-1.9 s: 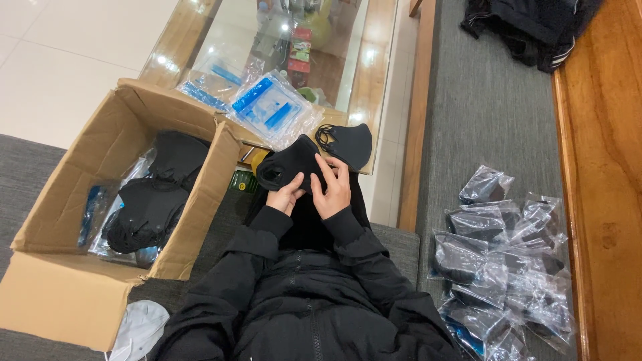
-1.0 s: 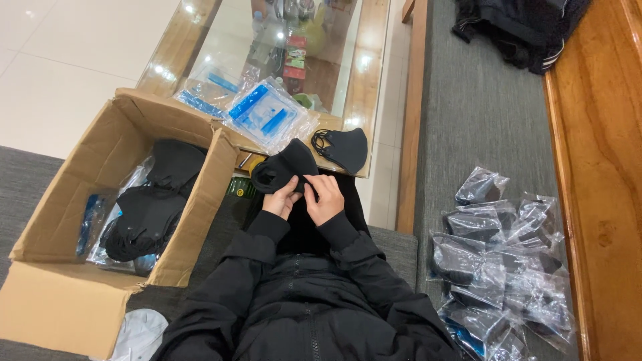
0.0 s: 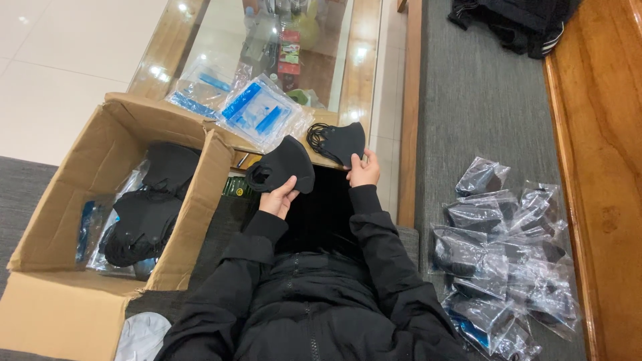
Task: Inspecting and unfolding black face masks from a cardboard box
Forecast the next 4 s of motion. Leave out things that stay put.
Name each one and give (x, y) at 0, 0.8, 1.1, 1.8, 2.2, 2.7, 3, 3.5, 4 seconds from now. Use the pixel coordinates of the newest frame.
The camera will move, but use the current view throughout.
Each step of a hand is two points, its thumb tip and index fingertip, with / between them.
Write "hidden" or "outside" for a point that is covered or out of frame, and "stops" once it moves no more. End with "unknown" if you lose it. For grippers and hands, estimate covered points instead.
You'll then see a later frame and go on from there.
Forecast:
black face mask: (284, 166) (286, 169) (285, 169) (285, 171) (283, 170) (286, 169) (283, 168) (293, 165) (340, 144)
right hand: (355, 155)/(362, 151) (347, 158)/(355, 147) (306, 178)/(319, 156) (305, 183)/(313, 158) (304, 185)/(312, 160) (306, 181)/(312, 174) (304, 183)/(308, 179) (320, 170)/(320, 165) (356, 153)/(363, 150)

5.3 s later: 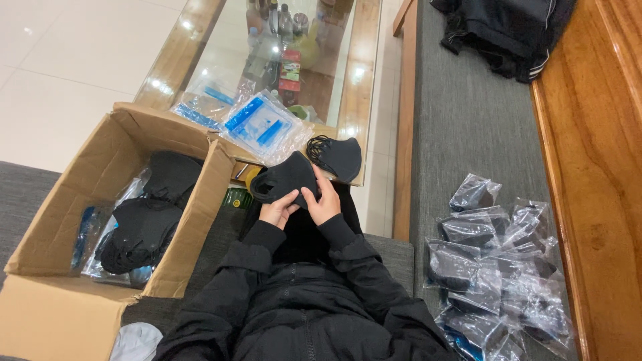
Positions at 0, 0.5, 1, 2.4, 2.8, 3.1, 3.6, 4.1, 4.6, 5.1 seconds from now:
black face mask: (287, 179) (287, 180) (286, 179) (336, 147) (338, 155) stops
right hand: (303, 188)/(313, 163) (305, 189)/(314, 165) (307, 187)/(310, 176) (344, 163)/(346, 163) (351, 165)/(360, 160) (349, 167)/(364, 156) (349, 167)/(358, 158) (306, 184)/(319, 165) (303, 190)/(314, 164) (306, 189)/(309, 170)

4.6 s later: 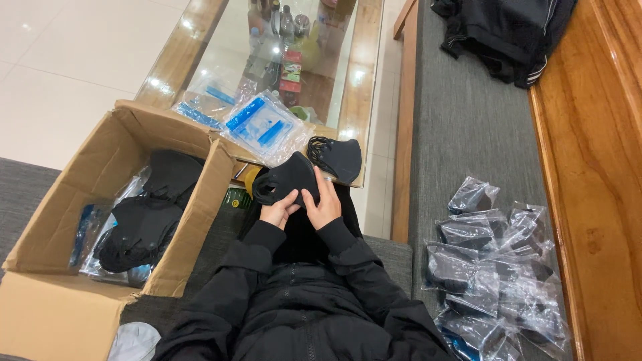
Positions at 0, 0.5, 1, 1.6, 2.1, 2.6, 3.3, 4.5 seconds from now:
black face mask: (287, 180) (286, 180) (284, 178) (302, 173) (338, 156) stops
right hand: (303, 191)/(315, 165) (307, 189)/(310, 171) (305, 191)/(307, 185) (320, 176)/(326, 171) (350, 166)/(361, 161) (349, 169)/(358, 160) (306, 186)/(317, 168) (308, 189)/(315, 169)

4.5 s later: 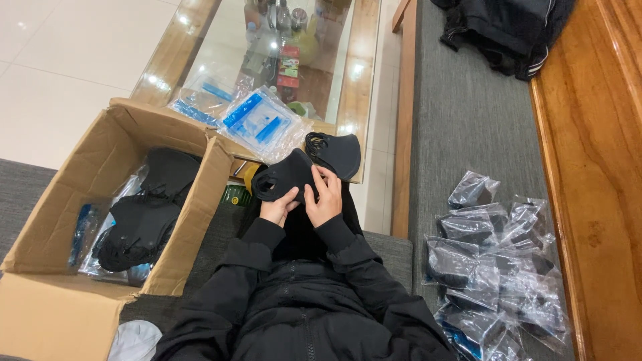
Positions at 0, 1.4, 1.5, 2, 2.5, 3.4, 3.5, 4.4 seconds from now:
black face mask: (286, 176) (335, 145) (336, 150) (336, 152) stops
right hand: (307, 185)/(313, 165) (343, 161)/(346, 159) (349, 162)/(352, 159) (348, 164)/(361, 154) (345, 164)/(356, 154) (305, 189)/(316, 166) (305, 190)/(315, 166) (307, 188)/(308, 182)

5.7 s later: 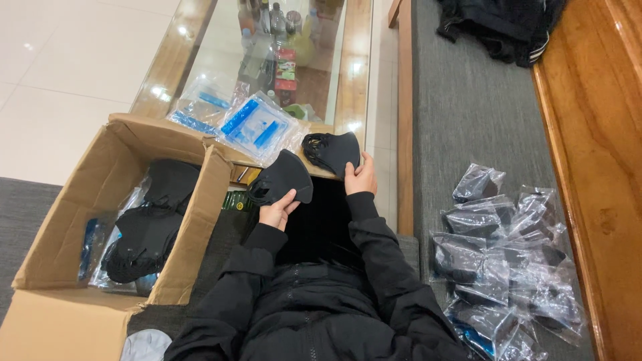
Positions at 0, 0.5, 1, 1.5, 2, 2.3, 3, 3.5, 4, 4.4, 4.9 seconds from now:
black face mask: (283, 179) (282, 180) (285, 182) (284, 182) (290, 186) (290, 187) (289, 190) (283, 179) (286, 182) (336, 148) (337, 153)
left hand: (294, 186)/(290, 189) (295, 190)/(290, 192) (300, 187)/(288, 182) (299, 185)/(287, 179) (309, 193)/(288, 183) (310, 194)/(290, 181) (309, 196)/(293, 183) (295, 187)/(283, 180) stops
right hand: (348, 165)/(363, 154) (329, 167)/(336, 149) (324, 170)/(329, 152) (306, 189)/(311, 165) (310, 179)/(314, 157) (308, 172)/(309, 157) (305, 174)/(305, 168) (302, 193)/(302, 186) (312, 183)/(311, 178) (347, 166)/(348, 165) (352, 170)/(362, 165)

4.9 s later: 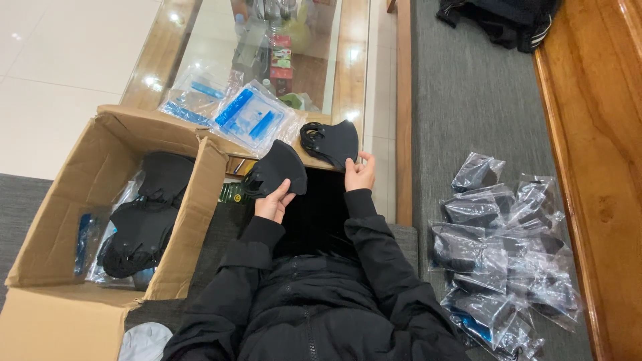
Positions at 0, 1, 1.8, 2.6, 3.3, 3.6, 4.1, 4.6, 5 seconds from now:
stack of black face masks: (277, 171) (284, 171) (292, 182) (291, 183) (282, 177) stops
black face mask: (278, 170) (285, 170) (293, 180) (292, 181) (284, 173) (314, 143) (333, 141) stops
left hand: (289, 178)/(289, 186) (296, 178)/(286, 171) (311, 191)/(299, 180) (310, 192)/(299, 181) (301, 182)/(287, 174) (296, 181)/(285, 182) (292, 178)/(285, 187) (292, 179)/(286, 188) (295, 177)/(286, 181)
right hand: (350, 160)/(360, 155) (305, 177)/(316, 156) (315, 170)/(317, 148) (311, 167)/(314, 165) (309, 177)/(309, 173) (331, 158)/(331, 154) (348, 154)/(354, 148) stops

